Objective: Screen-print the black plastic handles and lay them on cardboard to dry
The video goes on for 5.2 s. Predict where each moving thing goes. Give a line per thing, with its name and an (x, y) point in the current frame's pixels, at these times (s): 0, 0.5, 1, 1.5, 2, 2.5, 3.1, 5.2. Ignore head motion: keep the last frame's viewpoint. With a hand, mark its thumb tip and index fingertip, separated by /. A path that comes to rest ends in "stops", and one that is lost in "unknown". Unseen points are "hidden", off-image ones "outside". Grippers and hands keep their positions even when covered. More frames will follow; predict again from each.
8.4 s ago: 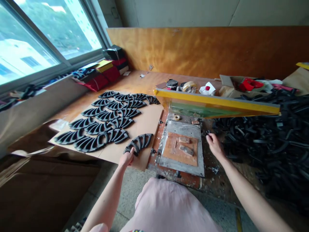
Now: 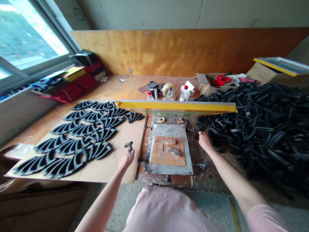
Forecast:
yellow-edged screen-printing frame: (175, 109) (175, 109) (169, 146) (166, 147) (166, 146) (167, 146) (171, 139) (172, 146)
small wooden squeegee: hidden hidden (166, 124) (163, 135) (162, 145) (160, 152) (160, 122) (160, 122)
black plastic handle: (129, 146) (126, 153) stops
black plastic handle: (197, 136) (173, 146) hidden hidden hidden hidden hidden (122, 155)
left hand: (136, 150)/(136, 154) (132, 122)/(137, 122) (138, 147)/(144, 146) (148, 156)/(148, 151) (148, 156)/(148, 152) (148, 155)/(148, 152) (131, 135)/(141, 136) (138, 144)/(144, 144)
right hand: (202, 137)/(198, 134) (178, 145)/(173, 141) (192, 139)/(189, 141) (167, 139)/(166, 135) (169, 147)/(167, 148) (170, 152)/(165, 152) (192, 117)/(191, 117) (191, 132)/(188, 128)

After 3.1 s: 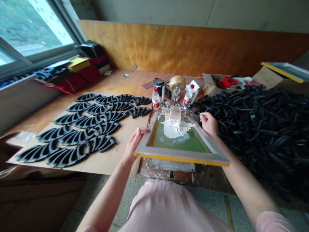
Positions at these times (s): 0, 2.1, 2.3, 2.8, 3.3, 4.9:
yellow-edged screen-printing frame: (179, 135) (176, 144) (172, 144) (172, 144) (172, 145) (196, 105)
small wooden squeegee: (175, 114) (175, 114) (175, 114) (173, 146) (172, 128) hidden
left hand: (140, 129)/(148, 132) (146, 139)/(150, 140) (152, 148)/(150, 142) (152, 148)/(152, 145) (151, 147)/(150, 141) (136, 144)/(141, 142)
right hand: (199, 116)/(197, 116) (196, 131)/(193, 127) (177, 128)/(177, 117) (175, 148)/(173, 149) (171, 131)/(168, 120) (213, 144)/(208, 143)

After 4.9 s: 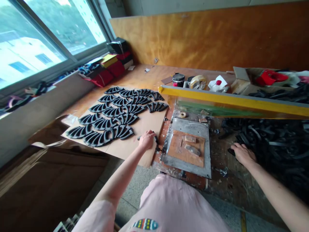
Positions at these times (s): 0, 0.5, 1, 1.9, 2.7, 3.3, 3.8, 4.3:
yellow-edged screen-printing frame: (225, 106) (225, 106) (225, 106) (225, 106) (194, 143) (188, 143) (188, 145) (211, 125)
small wooden squeegee: hidden hidden hidden hidden (192, 119) (187, 150) (186, 139) (195, 106)
black plastic handle: (155, 139) (156, 139) (134, 144) (137, 142) stops
black plastic handle: (232, 152) (232, 152) (231, 147) (180, 144) hidden hidden hidden (184, 147)
left hand: (151, 137)/(156, 136) (154, 136)/(156, 137) (134, 144)/(136, 146) (143, 146)/(142, 145) (162, 132)/(167, 132) (166, 145)/(166, 141) (166, 145)/(166, 140) (161, 109)/(171, 110)
right hand: (237, 151)/(230, 149) (239, 150)/(229, 148) (236, 150)/(231, 147) (189, 145)/(184, 142) unknown

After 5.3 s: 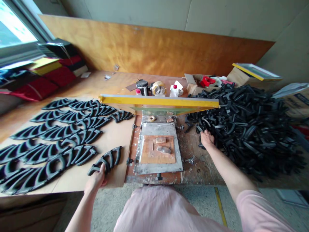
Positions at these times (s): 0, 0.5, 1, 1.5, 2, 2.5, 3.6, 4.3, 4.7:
yellow-edged screen-printing frame: (159, 106) (159, 106) (152, 148) (153, 145) (153, 147) (165, 120) (171, 106) stops
small wooden squeegee: (150, 110) (150, 110) (150, 110) (153, 149) (158, 147) (159, 103) stops
black plastic handle: (118, 155) (118, 155) (118, 155) (118, 155) (118, 155) (118, 155) (118, 155) (118, 153) (122, 134)
black plastic handle: (111, 158) (111, 158) (111, 158) (111, 158) (111, 158) (111, 158) (111, 158) (112, 155) (116, 135)
black plastic handle: (105, 162) (105, 162) (105, 162) (105, 162) (105, 162) (105, 162) (105, 162) (106, 159) (110, 137)
black plastic handle: (96, 169) (96, 169) (96, 169) (96, 169) (96, 169) (96, 169) (96, 169) (97, 166) (100, 140)
black plastic handle: (201, 129) (157, 147) hidden hidden hidden (154, 148) (91, 178) (89, 175) (93, 147)
black plastic handle: hidden hidden hidden hidden hidden hidden (201, 142) (156, 145) (156, 145)
left hand: (106, 166)/(105, 175) (118, 123)/(124, 124) (129, 147)/(134, 145) (137, 154)/(137, 150) (137, 154)/(137, 150) (114, 116)/(127, 115) (102, 173)/(105, 179) (118, 160)/(111, 160) (122, 140)/(118, 139)
right hand: (204, 134)/(202, 134) (165, 145)/(160, 143) unknown

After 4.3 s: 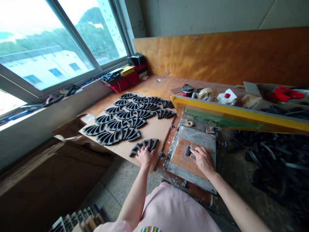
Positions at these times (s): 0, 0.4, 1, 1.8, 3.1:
yellow-edged screen-printing frame: (232, 117) (232, 117) (232, 117) (194, 153) (192, 153)
small wooden squeegee: (206, 110) (206, 110) (206, 110) (206, 110) (190, 160)
black plastic handle: (154, 144) (161, 129) (165, 124) stops
black plastic handle: (150, 144) (157, 128) (160, 123) stops
black plastic handle: (145, 144) (152, 128) (156, 123) stops
black plastic handle: (140, 147) (146, 129) (152, 122) (153, 125) (153, 125)
black plastic handle: (134, 151) (141, 132) (147, 124) (149, 126) (149, 126)
left hand: (153, 150)/(148, 147) (160, 134)/(157, 132) (163, 128)/(160, 123) (173, 146)/(171, 139) (173, 148)/(172, 144)
right hand: (195, 154)/(189, 150) (196, 156)/(189, 150) (192, 154)/(188, 146) (209, 139)/(213, 128) (195, 162)/(190, 159)

